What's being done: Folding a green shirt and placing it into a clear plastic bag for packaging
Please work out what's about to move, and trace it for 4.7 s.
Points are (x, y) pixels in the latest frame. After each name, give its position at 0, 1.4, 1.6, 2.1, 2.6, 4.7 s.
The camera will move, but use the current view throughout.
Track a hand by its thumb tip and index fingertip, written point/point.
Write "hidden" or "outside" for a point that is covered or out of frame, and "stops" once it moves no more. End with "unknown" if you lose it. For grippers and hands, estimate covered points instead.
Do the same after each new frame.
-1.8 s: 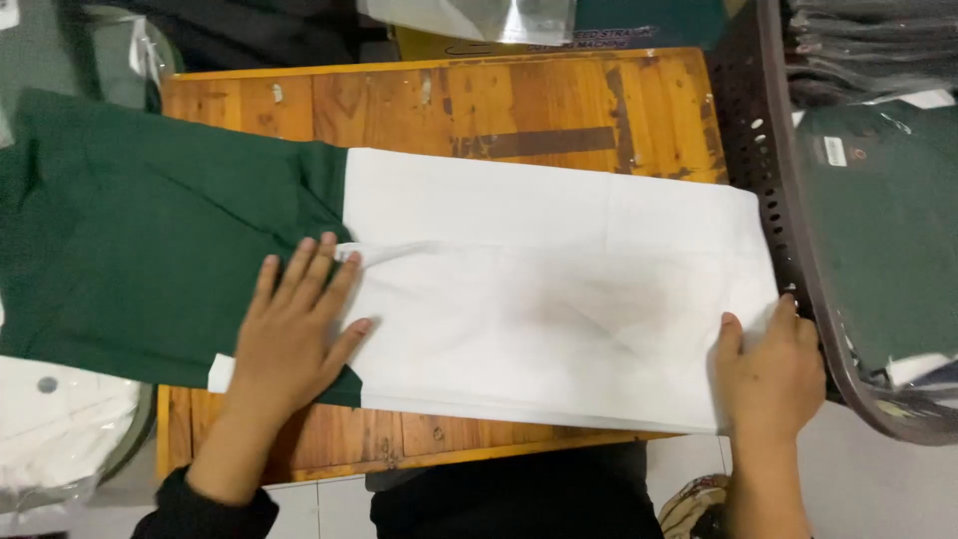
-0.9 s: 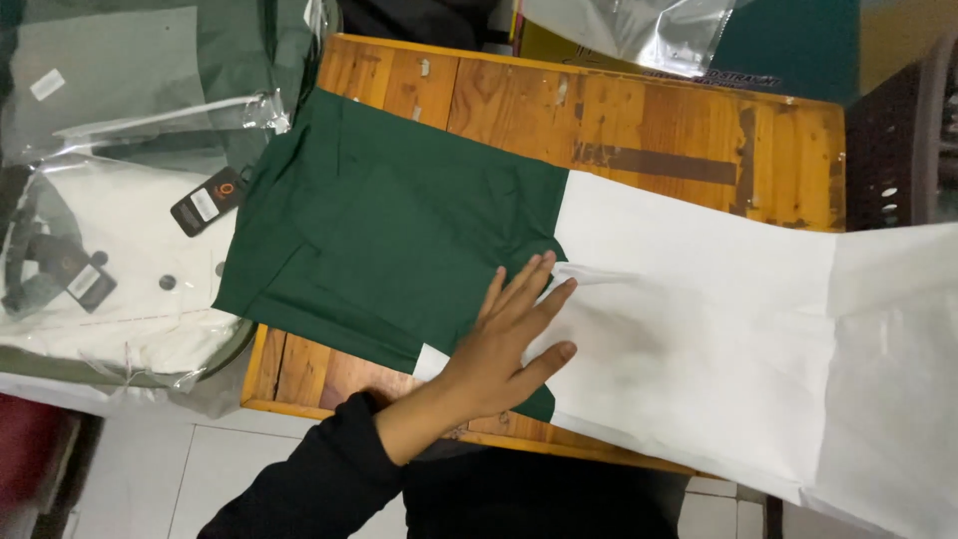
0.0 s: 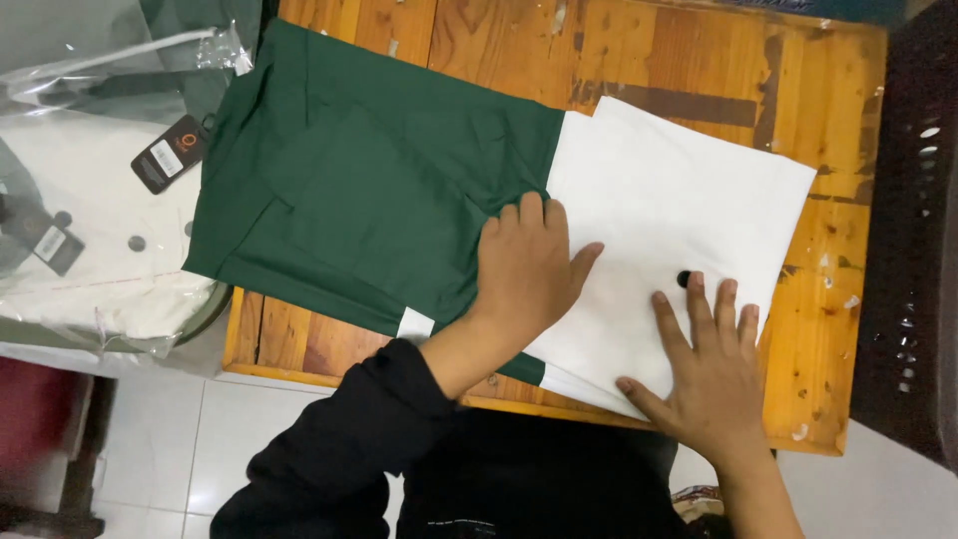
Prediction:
green and white shirt: (501, 225) (506, 232) (506, 233) (500, 227) (496, 228) (672, 257)
left hand: (598, 246)/(551, 233) (619, 313)/(615, 251) (607, 350)/(606, 268) (600, 356)/(589, 267) (595, 267)/(580, 194) (844, 311)/(887, 229)
right hand: (620, 379)/(659, 294) (686, 350)/(712, 289) (675, 327)/(725, 274) (695, 322)/(745, 266) (764, 217)/(783, 181) unknown

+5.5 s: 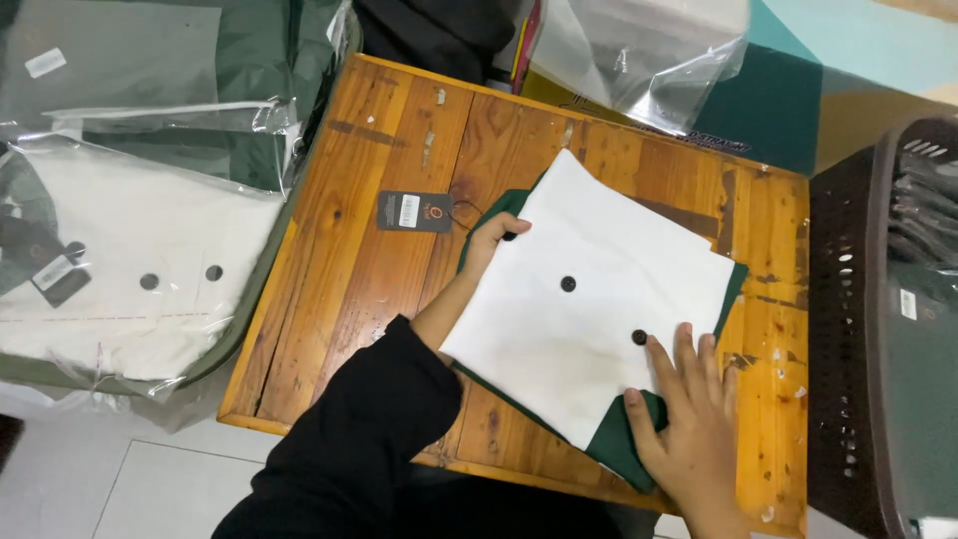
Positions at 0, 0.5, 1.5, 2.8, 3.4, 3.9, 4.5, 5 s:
green and white shirt: (591, 314) (607, 315) (592, 319) (601, 325) (627, 305) (617, 301) (614, 305) (640, 318)
left hand: (526, 224)/(522, 228) (547, 255)/(565, 211) (542, 253)/(550, 213) (600, 201)/(607, 168) (585, 226)/(590, 181) (493, 372)/(499, 373) (468, 377)/(469, 354) (508, 369)/(515, 353)
right hand: (630, 394)/(648, 339) (657, 405)/(700, 357) (715, 249)/(706, 259) (762, 250)/(750, 242) (692, 280)/(706, 231) (698, 466)/(682, 448) (632, 478)/(655, 421) (688, 449)/(686, 397)

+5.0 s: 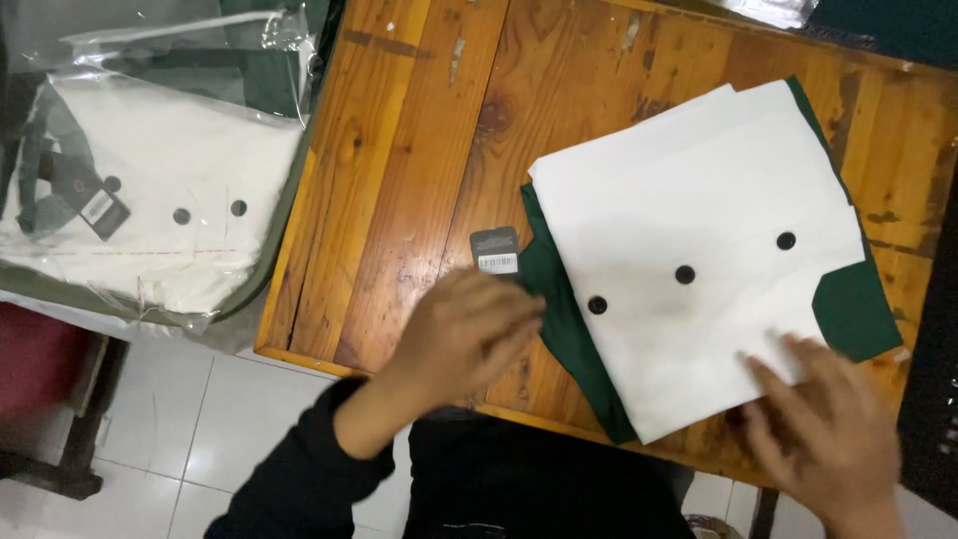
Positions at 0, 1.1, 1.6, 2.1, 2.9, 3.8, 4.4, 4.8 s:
green and white shirt: (704, 262) (698, 265) (699, 266) (698, 260) (695, 261) (703, 269) (699, 300) (826, 387)
left hand: (536, 321)/(545, 303) (514, 197)/(530, 186) (513, 178)/(529, 177) (523, 178)/(528, 174) (543, 176)/(516, 177) (519, 245)/(512, 257) (508, 333)/(530, 331) (600, 278)/(625, 248)
right hand: (747, 412)/(752, 357) (652, 453)/(653, 436) (634, 435)/(634, 424) (638, 438)/(639, 428) (579, 430)/(598, 419) (693, 446)/(707, 424) (770, 461)/(751, 451) outside

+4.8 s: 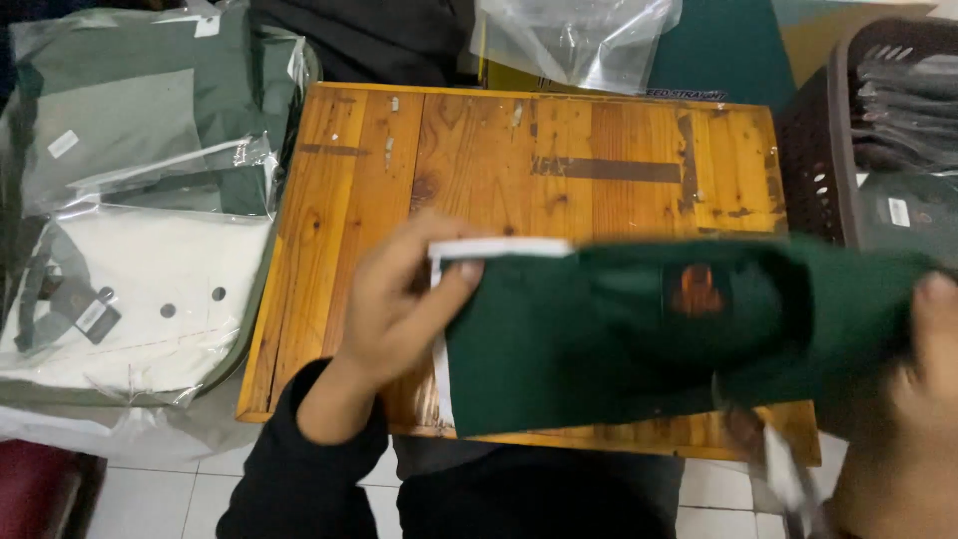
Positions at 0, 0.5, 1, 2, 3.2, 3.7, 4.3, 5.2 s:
green and white shirt: (674, 329) (589, 276) (583, 282) (574, 278) (573, 288) (583, 281) (583, 293) (589, 289)
left hand: (472, 268)/(484, 244) (456, 199)/(440, 176) (486, 327)/(471, 326) (469, 338)/(440, 319) (497, 388)/(462, 326) (499, 343)/(476, 298) (612, 246)/(599, 182) (604, 242)/(587, 182)
right hand: (886, 320)/(908, 288) (680, 188)/(686, 169) (524, 192)/(480, 197) (597, 101)/(581, 108) (710, 372)/(717, 369) (733, 342)/(748, 313) (675, 168)/(678, 176) (655, 167)/(650, 177)

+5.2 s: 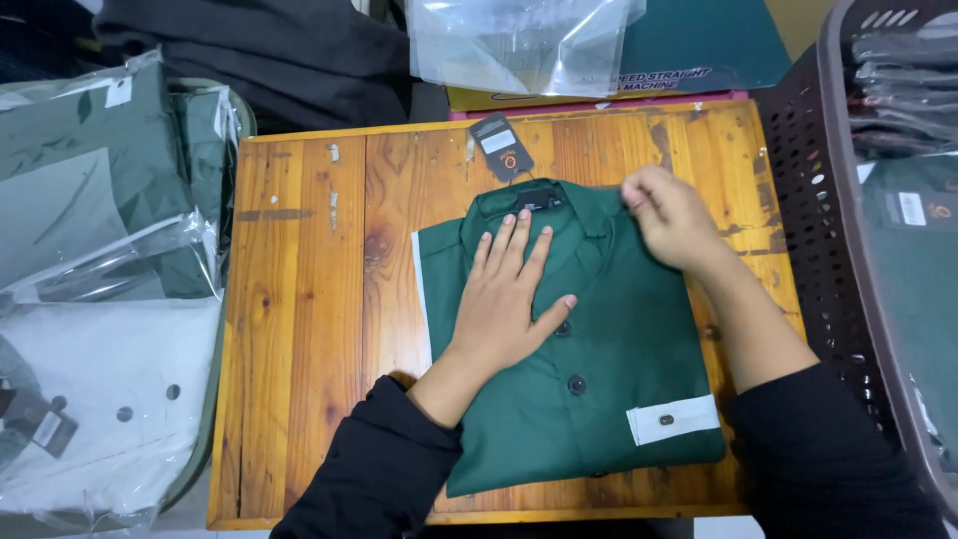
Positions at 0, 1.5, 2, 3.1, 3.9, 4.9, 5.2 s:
clear plastic bag: (6, 287) (6, 287) (6, 287) (339, 298) (310, 253) (308, 344) (310, 324)
left hand: (574, 299)/(549, 230) (449, 243)/(423, 205) (181, 426)/(148, 391) (352, 420)/(367, 408) (379, 366)/(355, 322) (273, 396)/(200, 360) (255, 418)/(158, 392)
right hand: (628, 193)/(623, 204) (583, 191)/(572, 171) (390, 310)/(367, 280) (461, 260)/(471, 187) (561, 350)/(575, 292) (429, 403)/(418, 380) (444, 355)/(412, 336)

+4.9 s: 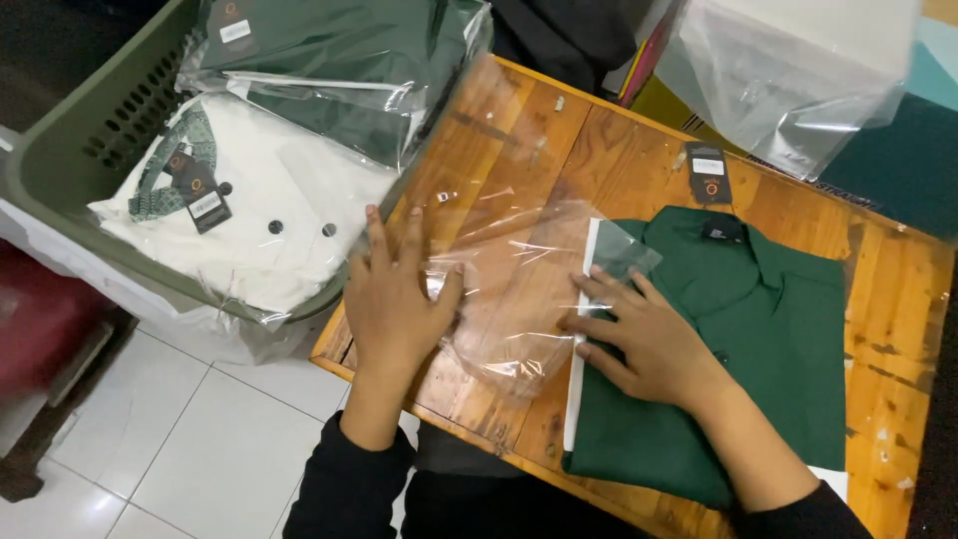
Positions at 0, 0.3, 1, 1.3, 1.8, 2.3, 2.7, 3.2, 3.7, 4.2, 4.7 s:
green and white shirt: (711, 359) (711, 359) (711, 359) (711, 359) (711, 359) (704, 365) (705, 415) (724, 456) (724, 447) (737, 438) (737, 442)
clear plastic bag: (501, 247) (499, 232) (519, 294) (525, 261) (496, 250) (500, 233) (537, 258) (543, 275) (535, 267) (542, 267) (547, 264)
left hand: (458, 274)/(417, 211) (409, 287)/(364, 220) (474, 324)/(460, 336) (496, 241)/(469, 164) (513, 216)/(507, 195) (582, 263)/(588, 208) (573, 264)/(591, 204) (589, 295)/(600, 215) (581, 286)/(590, 210) (591, 295)/(589, 217) (591, 293)/(596, 212)
right hand: (574, 353)/(563, 330) (594, 320)/(572, 290) (598, 285)/(605, 266) (598, 287)/(566, 262) (592, 294)/(547, 271) (769, 293)/(836, 274) (730, 353)/(766, 310) (679, 436)/(698, 353) (573, 506)/(568, 449) outside/(613, 498) (719, 324)/(738, 313)

